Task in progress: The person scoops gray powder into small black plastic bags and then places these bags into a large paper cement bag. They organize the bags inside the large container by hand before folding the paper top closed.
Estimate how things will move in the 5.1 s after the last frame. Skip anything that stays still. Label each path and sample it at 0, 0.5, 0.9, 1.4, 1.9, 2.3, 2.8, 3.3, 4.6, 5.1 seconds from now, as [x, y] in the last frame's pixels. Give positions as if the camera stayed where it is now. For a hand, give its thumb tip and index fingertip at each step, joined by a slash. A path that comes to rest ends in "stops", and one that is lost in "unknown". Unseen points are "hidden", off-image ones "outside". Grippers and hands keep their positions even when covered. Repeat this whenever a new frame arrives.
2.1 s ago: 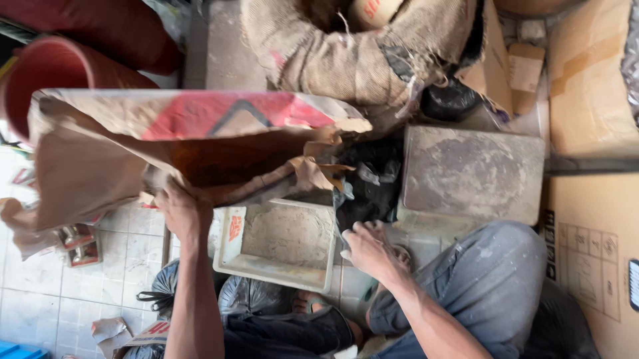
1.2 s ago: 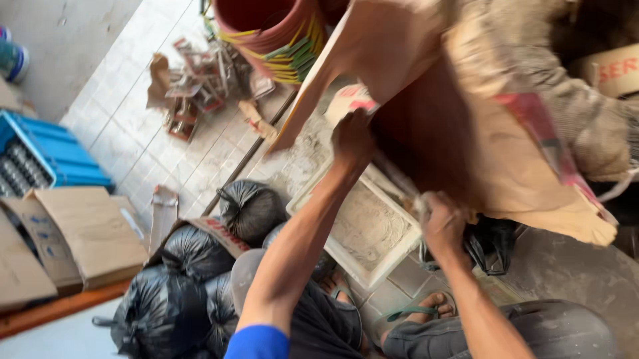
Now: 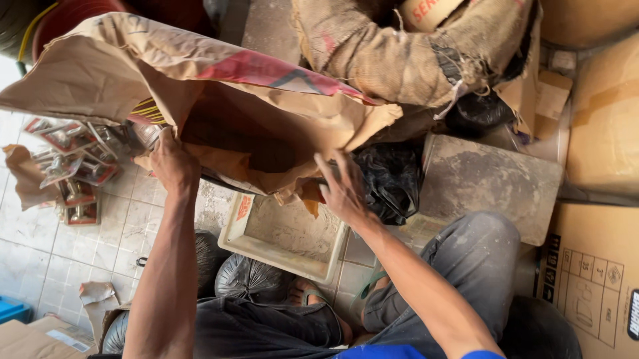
large brown paper cement bag with red print: [250, 125] [270, 126] [264, 132] [269, 128] [274, 126] [277, 120] [268, 118] [271, 115] [311, 128] [300, 130]
small dusty black plastic bag: [387, 182] [387, 182] [380, 186] [381, 181] [385, 179] [378, 185] [375, 185] [368, 188] [366, 221] [373, 199]
left hand: [177, 138]/[176, 132] [194, 153]/[194, 151] [194, 165]/[192, 158] [199, 153]/[194, 141] [204, 145]/[201, 137] [205, 138]/[204, 133] [206, 148]/[196, 137] [210, 141]/[209, 132] [261, 149]/[263, 143] [212, 144]/[200, 147]
right hand: [321, 187]/[315, 159] [332, 189]/[334, 188] [396, 205]/[399, 180] [403, 161]/[420, 138] [373, 225]/[366, 222] [387, 183]/[401, 149] [389, 180]/[396, 142] [376, 199]/[380, 175] [271, 140]/[281, 147] [327, 200]/[320, 190]

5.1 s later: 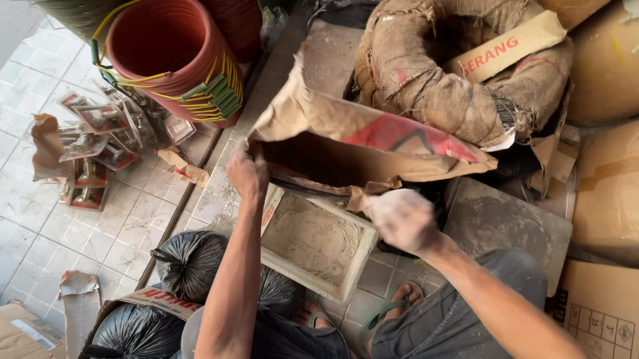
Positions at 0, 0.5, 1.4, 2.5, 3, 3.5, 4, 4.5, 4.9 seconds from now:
large brown paper cement bag with red print: [354, 150] [314, 120] [270, 112] [313, 115] [323, 121] [320, 119] [329, 143] [337, 134] [337, 118]
small dusty black plastic bag: [403, 227] [404, 214] [336, 171] [300, 146] [313, 153] [309, 155] [332, 175] [324, 160] [311, 146]
left hand: [260, 149]/[249, 150] [284, 173]/[266, 152] [292, 148]/[350, 137] [282, 136]/[279, 145] [295, 156]/[284, 157] [286, 145]/[284, 153] [314, 146]/[313, 160] [296, 132]/[298, 138] [342, 158]/[340, 167]
right hand: [374, 217]/[370, 207] [425, 214]/[420, 212] [362, 62]/[358, 65] [335, 162]/[332, 165] [335, 160]/[339, 162] [326, 169]/[330, 177] [361, 210]/[368, 209] [360, 191]/[366, 199] [347, 158]/[343, 160]

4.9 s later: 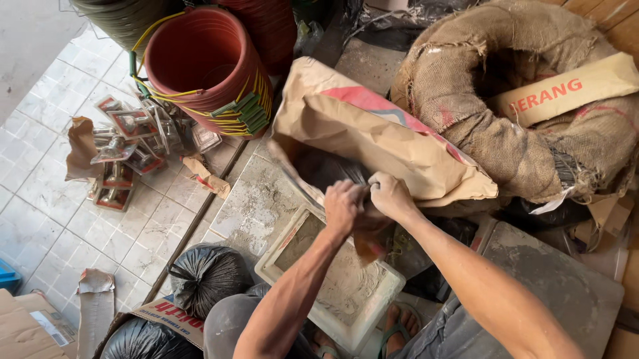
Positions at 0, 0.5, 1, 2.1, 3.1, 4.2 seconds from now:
small dusty black plastic bag: [334, 172] [343, 181] [352, 207] [356, 170] [324, 152] [357, 142]
left hand: [366, 190]/[363, 197] [359, 212]/[362, 214] [342, 180]/[334, 186] [350, 191]/[351, 156] [350, 164]/[341, 152] [319, 188]/[322, 185]
right hand: [371, 187]/[366, 187] [362, 204]/[367, 200] [378, 226]/[378, 230] [362, 164]/[356, 159] [348, 189]/[351, 180] [381, 141]/[387, 137]

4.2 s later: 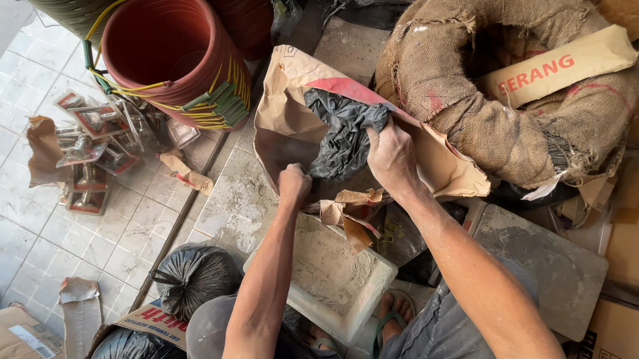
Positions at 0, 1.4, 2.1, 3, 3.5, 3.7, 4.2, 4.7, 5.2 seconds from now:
small dusty black plastic bag: [344, 132] [337, 168] [336, 185] [363, 172] [397, 177] [392, 196] [358, 184] [345, 175] [340, 181]
left hand: [308, 180]/[311, 177] [333, 169]/[337, 167] [341, 181]/[331, 165] [316, 191]/[313, 179] [322, 201]/[321, 187] [339, 205]/[337, 162] [355, 194]/[359, 174] [334, 210]/[334, 203] [342, 211]/[337, 210]
right hand: [370, 129]/[376, 125] [324, 193]/[336, 178] [342, 190]/[338, 173] [376, 182]/[376, 171] [404, 192]/[409, 188] [397, 206]/[401, 201] [347, 205]/[358, 186] [357, 184]/[361, 168] [349, 190]/[351, 174]

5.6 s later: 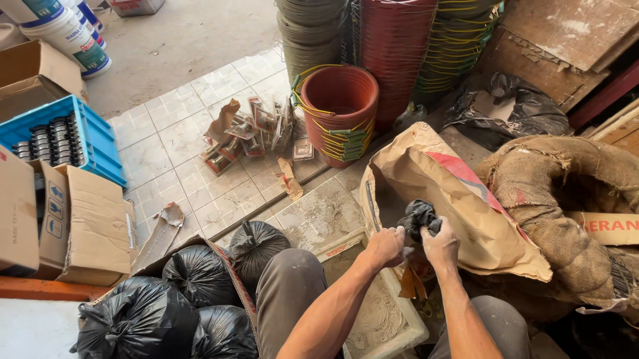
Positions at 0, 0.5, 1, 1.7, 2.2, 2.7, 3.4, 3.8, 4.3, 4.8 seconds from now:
large brown paper cement bag with red print: [439, 204] [442, 199] [444, 200] [441, 204] [438, 207] [434, 209] [421, 207] [399, 195] [412, 180] [415, 175]
small dusty black plastic bag: [419, 218] [428, 221] [422, 227] [427, 223] [424, 228] [409, 249] [432, 247] [422, 232] [415, 220] [417, 221]
left hand: [410, 233]/[404, 248] [411, 258]/[403, 251] [407, 239]/[402, 227] [399, 243]/[393, 225] [397, 223]/[391, 210] [363, 176]/[366, 177] [363, 158]/[358, 164] [349, 168]/[346, 163] [389, 235]/[388, 232] [391, 233]/[386, 238]
right hand: [425, 228]/[432, 222] [431, 230]/[438, 227] [433, 232]/[432, 230] [434, 234]/[437, 227] [433, 244]/[434, 232] [422, 265]/[420, 260] [444, 262]/[440, 257] [430, 249]/[429, 243] [423, 237]/[421, 211] [399, 237]/[401, 231]

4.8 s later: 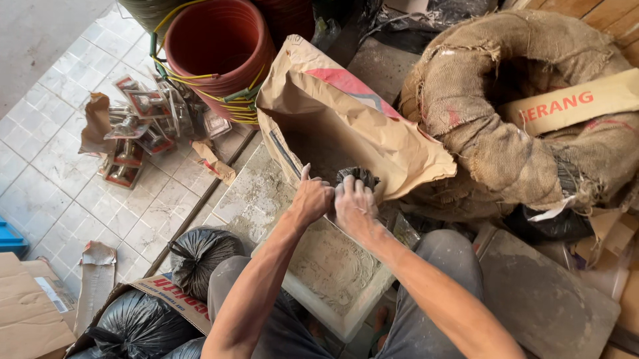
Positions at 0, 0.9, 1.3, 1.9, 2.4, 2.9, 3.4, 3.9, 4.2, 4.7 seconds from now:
small dusty black plastic bag: [356, 179] [342, 182] [348, 189] [359, 189] [370, 188] [358, 198] [357, 191] [365, 188] [367, 204] [371, 203]
left hand: [334, 200]/[331, 206] [336, 203]/[341, 204] [333, 202]/[336, 202] [340, 221]/[347, 207] [348, 221]/[358, 211] [350, 233]/[351, 233] [342, 195]/[347, 203] [345, 188]/[345, 201] [333, 209]/[331, 213] [337, 224]/[332, 223]
right hand: [342, 205]/[343, 197] [343, 198]/[337, 200] [347, 204]/[343, 201] [345, 210]/[346, 206] [364, 217]/[360, 202] [345, 223]/[347, 215] [342, 214]/[343, 219] [345, 206]/[347, 212] [346, 204]/[358, 213] [346, 201]/[347, 206]

